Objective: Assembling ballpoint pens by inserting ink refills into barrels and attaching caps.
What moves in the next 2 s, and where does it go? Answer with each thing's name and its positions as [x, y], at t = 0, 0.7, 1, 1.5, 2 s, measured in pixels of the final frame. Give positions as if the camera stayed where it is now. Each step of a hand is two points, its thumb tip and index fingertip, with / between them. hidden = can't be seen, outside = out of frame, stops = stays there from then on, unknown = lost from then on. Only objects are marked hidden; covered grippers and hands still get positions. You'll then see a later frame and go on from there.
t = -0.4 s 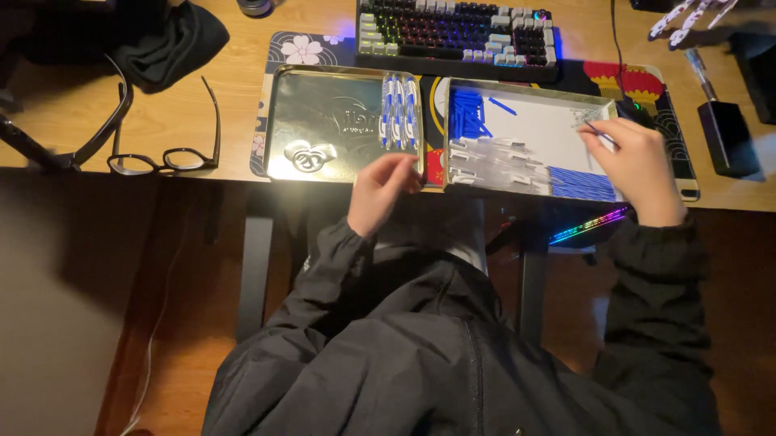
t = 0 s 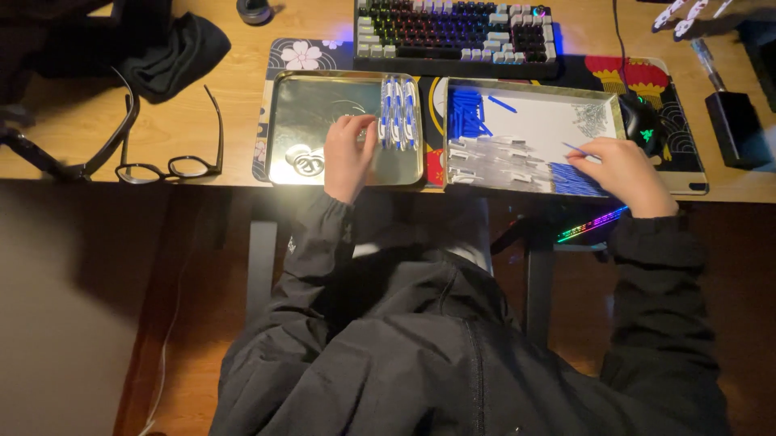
thin blue ink refill: [582, 151] [585, 149] [598, 143] [637, 203] [760, 396]
clear ballpoint pen with blue grip: [383, 114] [379, 110] [375, 111] [434, 189] [455, 202]
left hand: [372, 126]/[373, 121] [372, 130]/[369, 138] [359, 139]/[361, 138] [430, 193]/[430, 163] [459, 207]/[470, 195]
right hand: [574, 161]/[572, 160] [575, 149]/[578, 154] [576, 144]/[569, 147] [489, 200]/[479, 196] [702, 431]/[656, 400]

